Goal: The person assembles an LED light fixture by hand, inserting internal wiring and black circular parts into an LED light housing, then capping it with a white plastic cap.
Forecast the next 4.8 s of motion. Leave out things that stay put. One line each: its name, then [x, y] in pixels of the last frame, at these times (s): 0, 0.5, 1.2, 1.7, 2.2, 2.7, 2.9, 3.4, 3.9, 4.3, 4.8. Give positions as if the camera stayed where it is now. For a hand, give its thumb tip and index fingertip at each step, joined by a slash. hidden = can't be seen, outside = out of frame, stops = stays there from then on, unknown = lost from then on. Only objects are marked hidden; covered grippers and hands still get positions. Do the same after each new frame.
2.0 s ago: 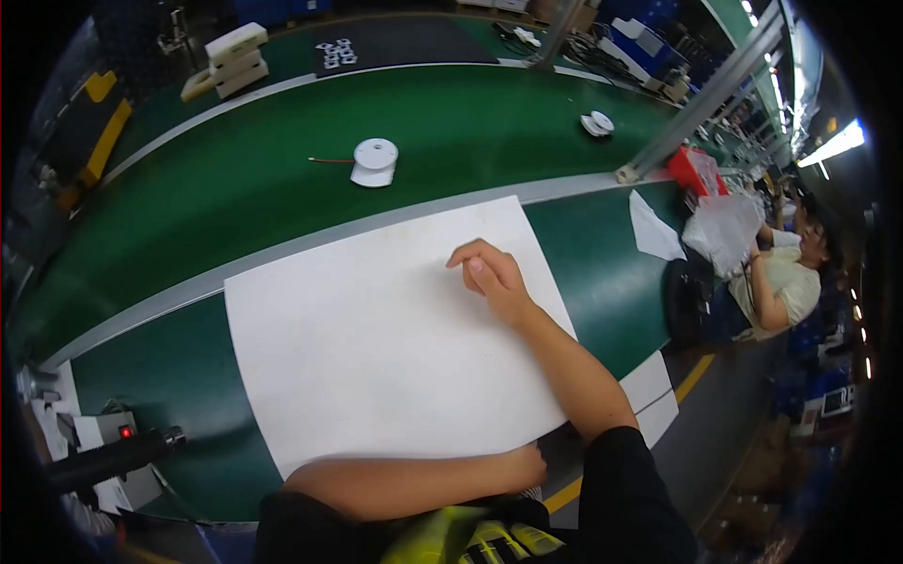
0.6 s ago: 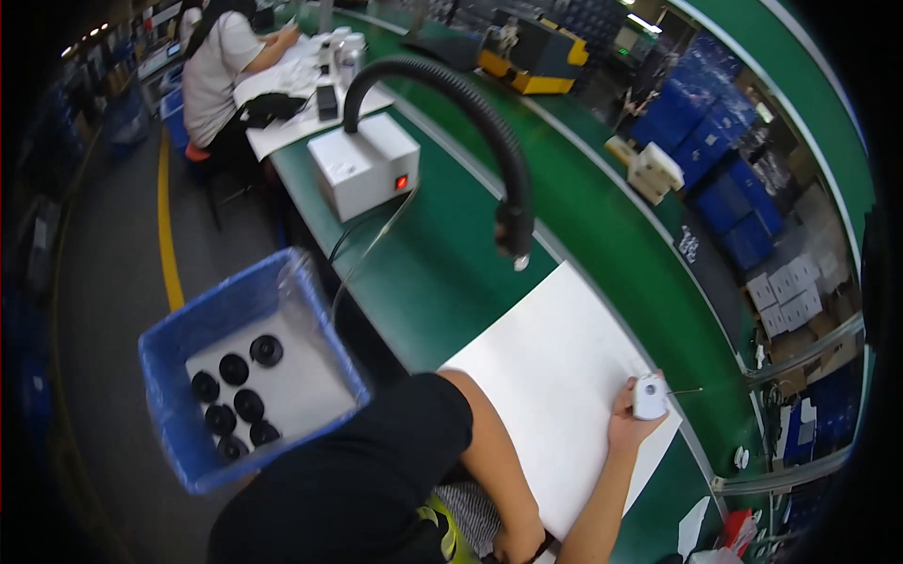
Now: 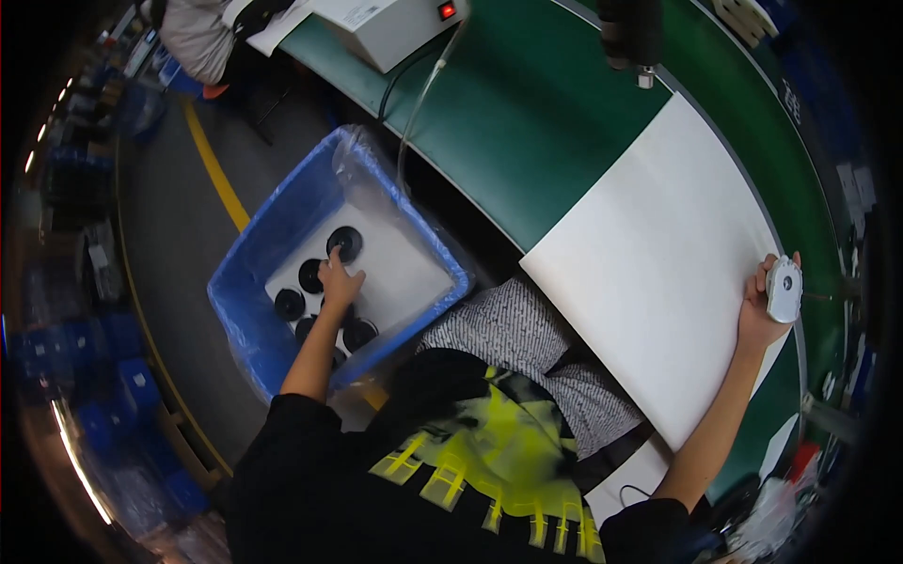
white plastic housing with wire: [783, 290] [783, 307] [771, 284] [774, 288] [770, 285] [779, 302] [788, 315] [786, 314] [811, 305] [634, 139] [742, 163]
black round part with white plate: [344, 244] [349, 245] hidden hidden hidden [753, 185] [688, 95] [682, 134] [738, 253] [707, 346] [713, 329]
left hand: [361, 275]/[337, 247] [355, 251]/[335, 222] [377, 254]/[368, 231] [378, 276]/[391, 252] [456, 342]/[513, 288] [710, 114]/[750, 130] [606, 55]/[659, 42] [602, 104]/[632, 80] [728, 199]/[751, 225] [747, 323]/[733, 358] [750, 281]/[743, 321]
right hand: [795, 285]/[791, 246] [796, 308]/[797, 279] [789, 288]/[792, 259] [789, 289]/[791, 260] [786, 285]/[789, 250] [788, 287]/[789, 259] [800, 306]/[795, 271] [799, 304]/[791, 272] [829, 286]/[819, 242] [640, 104]/[613, 120] [751, 138]/[722, 114]

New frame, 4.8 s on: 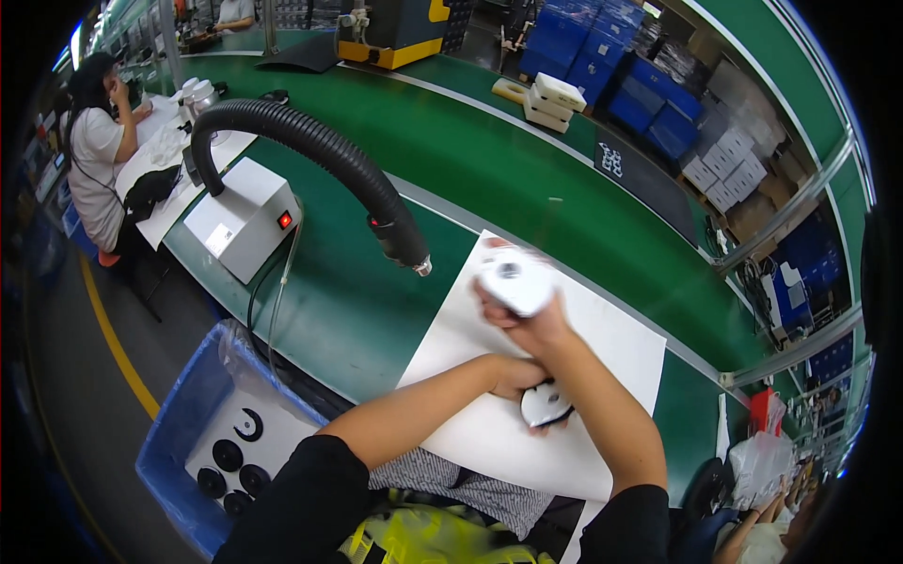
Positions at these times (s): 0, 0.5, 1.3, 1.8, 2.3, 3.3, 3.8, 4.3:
white plastic housing with wire: [516, 279] [646, 377] [660, 387] [649, 349] [651, 352] [675, 313] [669, 324] [623, 324]
black round part with white plate: [546, 405] [580, 350] [616, 341] [632, 320] [644, 312] [694, 295] [676, 314] [614, 329]
left hand: [572, 352]/[581, 382] [520, 308]/[548, 308] [551, 295]/[585, 298] [543, 286]/[588, 293] [540, 289]/[577, 294] [591, 346]/[599, 334] [595, 348]/[597, 351] [558, 280]/[589, 293]
right hand: [523, 253]/[493, 246] [647, 358]/[641, 340] [660, 366]/[642, 347] [654, 343]/[638, 315] [656, 366]/[633, 335] [581, 387]/[591, 348] [599, 385]/[596, 334] [640, 357]/[645, 326]

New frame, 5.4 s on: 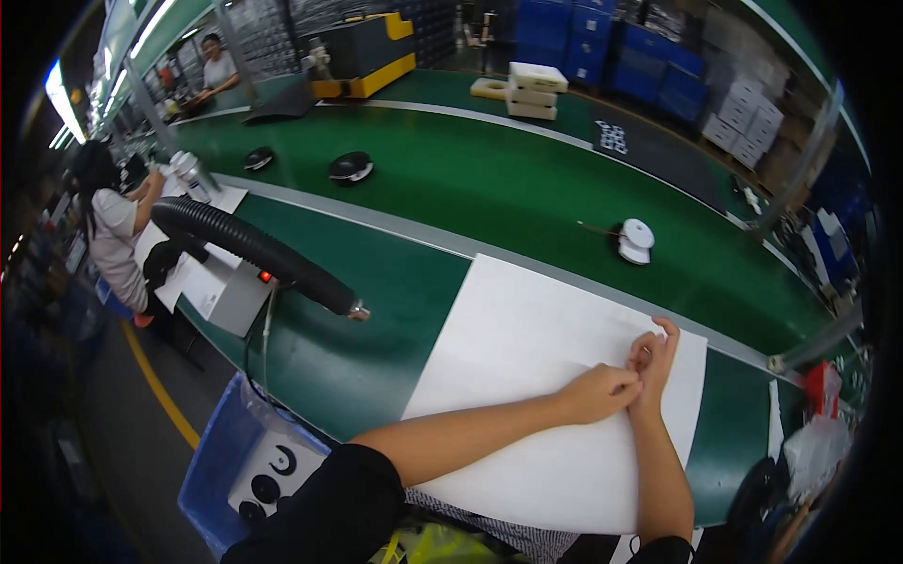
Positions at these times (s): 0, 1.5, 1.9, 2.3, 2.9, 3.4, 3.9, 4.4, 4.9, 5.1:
left hand: [636, 384]/[622, 393] [632, 408]/[620, 411] [629, 419]/[616, 423] [631, 419]/[617, 423] [631, 417]/[615, 422] [631, 417]/[615, 422] [631, 416]/[625, 415] [635, 409]/[626, 411] [632, 410]/[630, 399] [632, 410]/[626, 407]
right hand: [660, 332]/[655, 320] [647, 342]/[644, 331] [644, 354]/[643, 345] [650, 351]/[649, 342] stops

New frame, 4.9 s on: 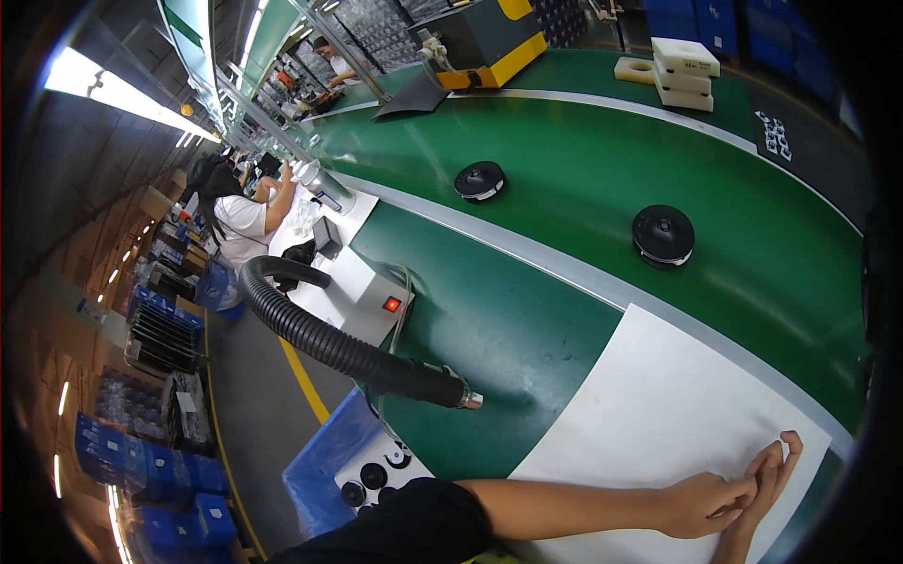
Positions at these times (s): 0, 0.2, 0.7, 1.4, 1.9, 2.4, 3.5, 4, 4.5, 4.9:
black ribbed round part: [663, 235] [663, 235] [663, 235] [663, 235] [663, 235] [763, 329] [779, 517] stops
black ribbed round part: [480, 180] [480, 180] [480, 180] [480, 180] [480, 180] [480, 180] [480, 180] [636, 212] [796, 493] [775, 481]
left hand: [731, 515]/[736, 503] [731, 515]/[728, 510] [725, 525]/[717, 523] [725, 519]/[717, 514] [750, 378]/[750, 366] [749, 354]/[781, 317] [676, 223]/[662, 165] [621, 191]/[619, 166] [753, 448]/[797, 407] [741, 392]/[751, 365]
right hand: [777, 450]/[785, 431] [777, 451]/[785, 429] [776, 450]/[784, 429] [771, 447]/[779, 426] [776, 432]/[778, 418] [774, 433]/[775, 422] [660, 468]/[669, 453] [660, 454]/[666, 447] [641, 487]/[648, 480] [635, 495]/[643, 489]

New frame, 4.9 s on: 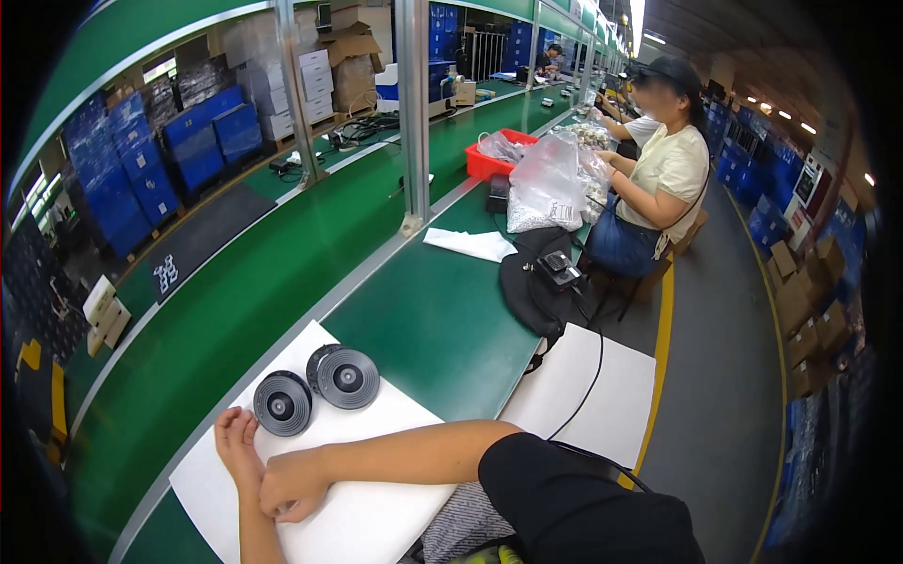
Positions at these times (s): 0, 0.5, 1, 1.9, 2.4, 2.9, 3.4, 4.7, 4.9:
left hand: [245, 417]/[234, 402] [252, 417]/[258, 414] [259, 418]/[264, 417] [276, 423]/[277, 422] [282, 426]/[275, 424] [282, 427]/[276, 427] [286, 426]/[279, 426] [297, 410]/[287, 418] [297, 408]/[286, 419]
right hand: [291, 517]/[290, 510] [290, 504]/[286, 498] [290, 503]/[283, 499] [289, 500]/[287, 497] [286, 499]/[287, 497] [289, 503]/[283, 498] [293, 502]/[283, 498] [306, 477]/[292, 477] [306, 478]/[291, 479]

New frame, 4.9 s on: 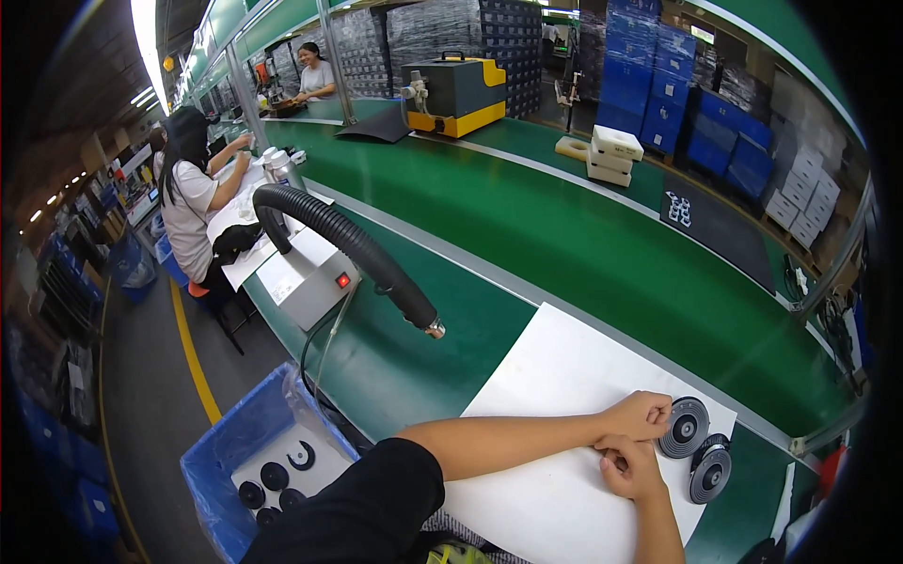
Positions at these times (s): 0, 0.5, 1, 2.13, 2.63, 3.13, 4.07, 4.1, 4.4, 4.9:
black ribbed round part: hidden hidden hidden [286, 473] [386, 374] [374, 375] stops
black ribbed round part: [274, 477] [274, 477] [274, 477] [274, 477] [274, 477] [274, 477] outside [663, 560] [698, 534] [696, 516]
left hand: [664, 431]/[652, 423] [665, 429]/[652, 423] [541, 451]/[537, 456] [303, 480]/[275, 453] [383, 400]/[405, 354] [314, 485]/[286, 469] outside outside/[671, 563] [671, 541]/[704, 534] [431, 518]/[428, 512]
right hand: [603, 461]/[601, 449] [603, 461]/[601, 448] [655, 434]/[640, 426] [660, 412]/[656, 402] [645, 427]/[642, 416] [666, 414]/[662, 400] [602, 445]/[605, 428] [595, 446]/[598, 429] [583, 462]/[585, 451] [590, 453]/[589, 442]

